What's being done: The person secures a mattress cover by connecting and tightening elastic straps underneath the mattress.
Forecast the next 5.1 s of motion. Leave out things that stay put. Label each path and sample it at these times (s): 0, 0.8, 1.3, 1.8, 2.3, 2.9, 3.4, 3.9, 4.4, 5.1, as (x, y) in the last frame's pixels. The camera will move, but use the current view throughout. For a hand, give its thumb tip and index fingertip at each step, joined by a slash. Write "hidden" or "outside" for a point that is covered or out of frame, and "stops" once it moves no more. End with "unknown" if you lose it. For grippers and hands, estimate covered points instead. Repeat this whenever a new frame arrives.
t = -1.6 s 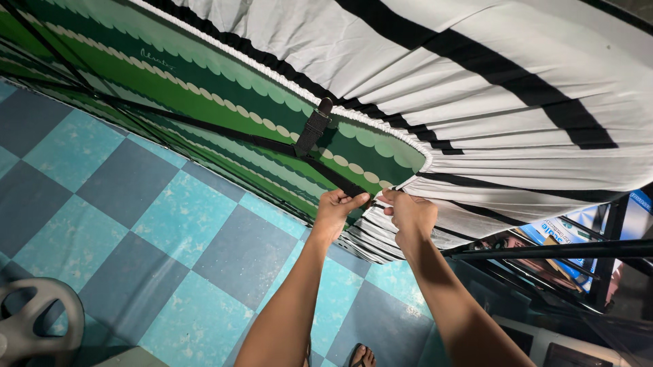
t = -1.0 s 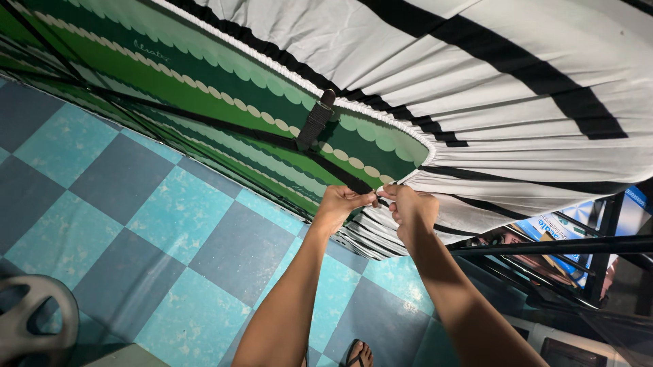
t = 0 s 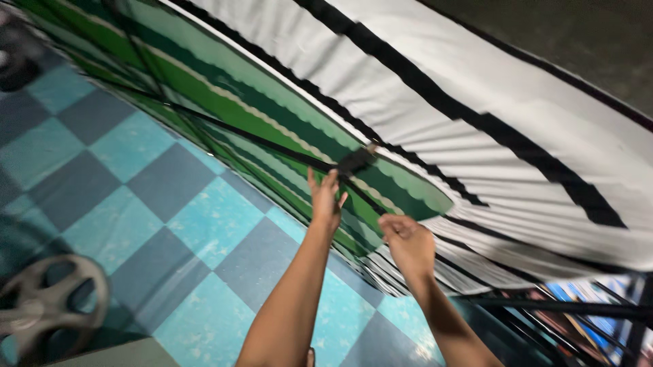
green patterned mattress: (245, 117) (245, 117) (245, 117) (206, 84) (184, 86) (178, 78) (163, 70) (190, 77) (181, 68) (186, 77)
white black-striped mattress cover: (428, 117) (428, 117) (428, 117) outside outside outside outside outside outside outside
left hand: (336, 174)/(319, 168) (245, 144)/(246, 143) (173, 125)/(184, 123) (104, 59)/(113, 52) (224, 53)/(234, 60) (260, 39)/(271, 55) (455, 40)/outside (615, 99)/(612, 86) (583, 118)/(562, 99) (522, 168)/(476, 183)
right hand: (382, 221)/(381, 218) (413, 166)/(427, 172) (403, 100)/(408, 86) (361, 65)/(367, 26) (363, 41)/(372, 4) (394, 38)/outside (633, 129)/outside outside outside outside

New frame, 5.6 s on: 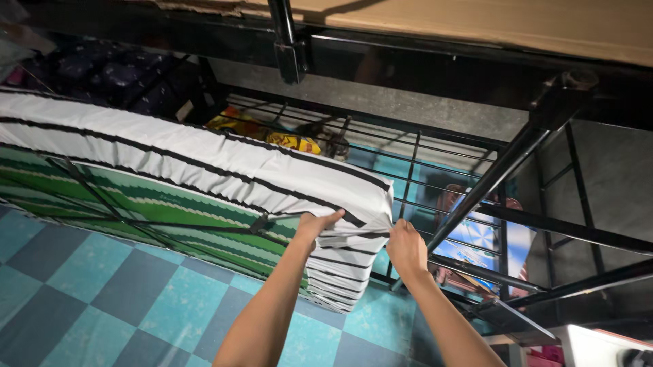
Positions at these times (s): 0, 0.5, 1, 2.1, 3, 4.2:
green patterned mattress: (153, 204) (150, 204) (135, 207) (111, 205) (118, 201) (101, 203)
white black-striped mattress cover: (204, 163) (196, 161) (176, 160) (150, 147) (154, 155) (127, 140)
left hand: (339, 214)/(327, 220) (340, 205)/(336, 187) (336, 202)/(339, 193) (214, 188)/(219, 186) (263, 188)/(243, 190) (133, 179)/(140, 180)
right hand: (391, 231)/(398, 232) (392, 196)/(398, 198) (387, 197)/(396, 184) (307, 175)/(307, 173) (311, 216)/(315, 165) (236, 188)/(242, 145)

